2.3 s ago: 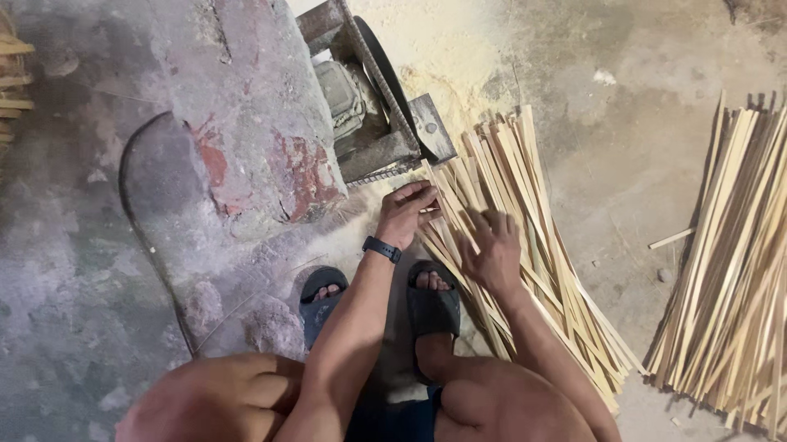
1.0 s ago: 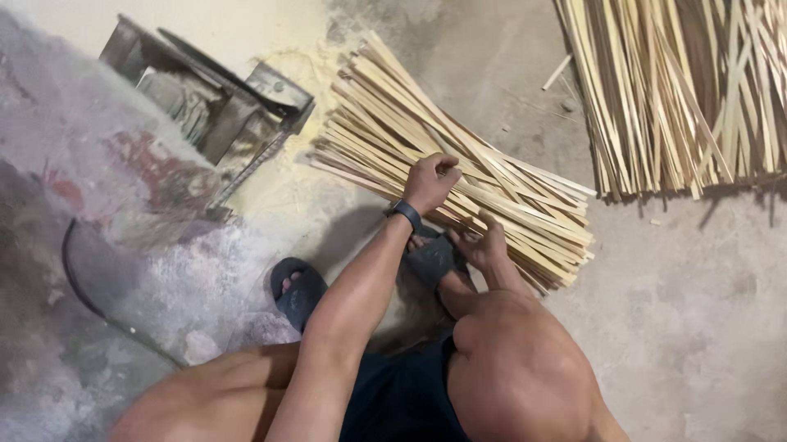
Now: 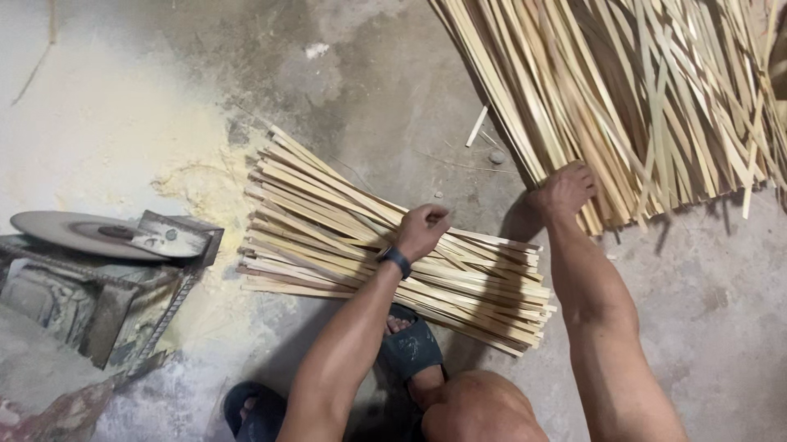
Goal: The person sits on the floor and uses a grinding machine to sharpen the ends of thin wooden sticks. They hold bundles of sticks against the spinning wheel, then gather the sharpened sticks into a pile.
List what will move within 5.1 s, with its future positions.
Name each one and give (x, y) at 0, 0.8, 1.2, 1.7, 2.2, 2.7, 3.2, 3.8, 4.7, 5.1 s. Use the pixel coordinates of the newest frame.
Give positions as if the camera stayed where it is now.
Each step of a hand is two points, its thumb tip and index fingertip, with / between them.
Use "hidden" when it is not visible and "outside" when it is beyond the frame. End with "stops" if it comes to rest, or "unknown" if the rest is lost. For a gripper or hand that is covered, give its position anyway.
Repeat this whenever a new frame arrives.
pile of sharpened wooden sticks: (393, 252) (393, 252) (393, 252) (393, 252) (393, 252) (393, 252) (389, 266) (388, 257) (419, 200) (419, 200)
bundle of thin wooden sticks: (523, 92) (514, 102) (468, 126) (468, 119) (340, 110) (310, 159) (293, 213) (285, 234) (338, 237) (284, 270)
left hand: (447, 221)/(445, 212) (535, 145)/(522, 146) (480, 168)/(486, 170) (477, 154)/(493, 138) (353, 144)/(370, 98) (336, 204)/(344, 161) (331, 254)/(328, 222) (321, 284)/(322, 260) (420, 313)/(377, 264) (234, 232)/(235, 181)
right hand: (538, 192)/(585, 168) (531, 206)/(546, 201) (531, 165)/(539, 178) (539, 178)/(569, 159) (558, 158)/(597, 153) (554, 180)/(554, 150) (375, 301)/(382, 233) (395, 285)/(383, 246) (331, 279)/(349, 229) (308, 332)/(300, 278)

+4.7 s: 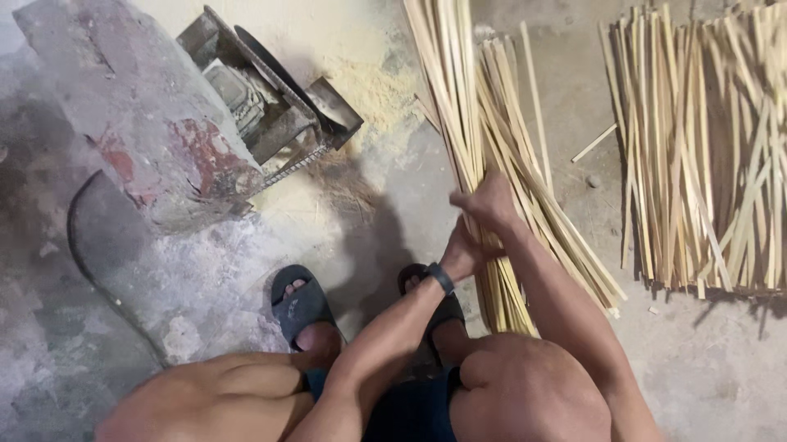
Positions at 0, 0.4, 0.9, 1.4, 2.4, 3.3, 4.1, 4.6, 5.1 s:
bundle of thin wooden sticks: (470, 166) (464, 148) (465, 50) (482, 91) (413, 252) (400, 230) (401, 222) stops
single thin wooden stick: hidden hidden hidden hidden (413, 224) (416, 190) (411, 168) hidden hidden
left hand: (511, 255)/(484, 207) (479, 86)/(466, 63) (524, 53)/outside (547, 12)/outside (384, 187)/(385, 181) (360, 175)/(360, 170) (358, 172)/(357, 166) stops
right hand: (450, 196)/(478, 165) (445, 212)/(459, 167) (416, 119)/(448, 42) (415, 119)/(479, 57) (398, 213)/(402, 202) (394, 172)/(390, 163) (381, 149)/(382, 142) (367, 148)/(365, 139) (380, 160)/(376, 147)

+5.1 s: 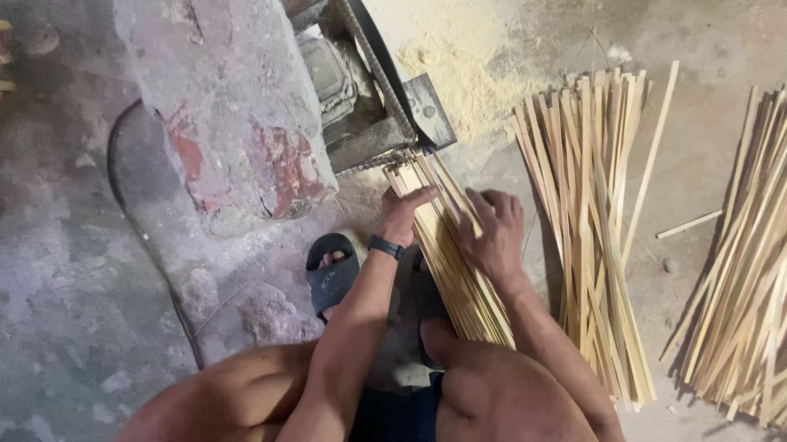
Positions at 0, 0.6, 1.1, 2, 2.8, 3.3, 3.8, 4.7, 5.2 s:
right hand: (464, 211)/(465, 195) (449, 187)/(449, 175) (464, 220)/(468, 205) (458, 200)/(455, 195) (452, 229)/(461, 215) (467, 211)/(465, 202) (441, 174)/(440, 171) (461, 197)/(457, 191) (442, 179)/(436, 173)

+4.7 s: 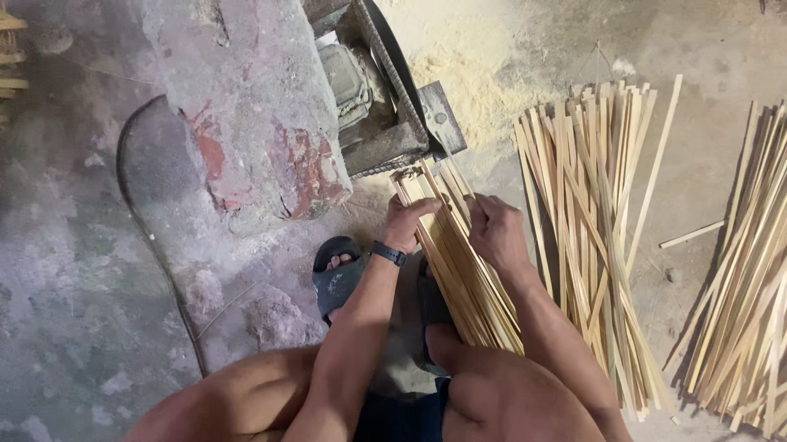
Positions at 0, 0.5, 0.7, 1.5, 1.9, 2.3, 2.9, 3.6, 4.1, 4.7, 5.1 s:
right hand: (471, 201)/(468, 195) (453, 184)/(447, 178) (449, 181)/(446, 177) (452, 183)/(451, 180) (465, 240)/(471, 225) (464, 196)/(463, 184) (467, 232)/(468, 221) (472, 206)/(472, 197) (454, 183)/(452, 174) (473, 219)/(472, 208) (452, 179)/(450, 166)

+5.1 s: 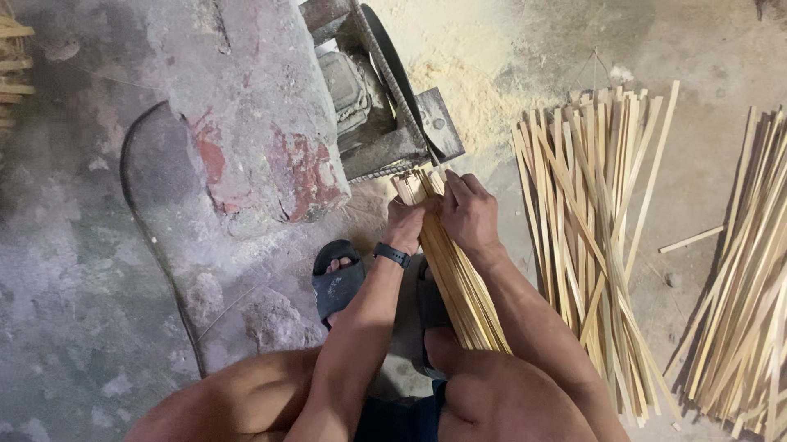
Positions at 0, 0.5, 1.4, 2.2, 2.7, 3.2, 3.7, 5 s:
left hand: (437, 202)/(435, 196) (440, 207)/(440, 201) (431, 198)/(430, 190) (417, 212)/(422, 194) (436, 199)/(435, 194) stops
right hand: (449, 184)/(447, 171) (471, 238)/(467, 227) (454, 189)/(450, 189) (477, 224)/(473, 217) (451, 186)/(448, 188) (471, 227)/(468, 219) (460, 197)/(459, 189) (459, 193)/(458, 180)

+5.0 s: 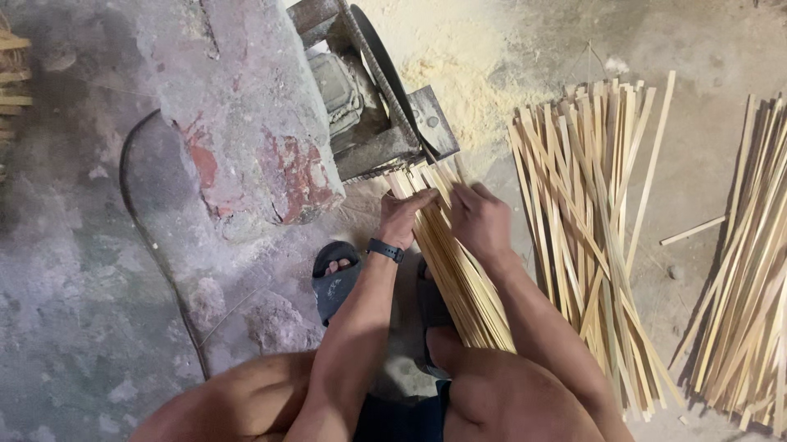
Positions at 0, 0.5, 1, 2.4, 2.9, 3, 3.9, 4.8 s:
right hand: (452, 192)/(451, 179) (448, 189)/(446, 178) (465, 233)/(466, 216) (444, 182)/(441, 169) (462, 229)/(463, 218) (461, 209)/(461, 199) (448, 196)/(449, 184) (463, 200)/(462, 188)

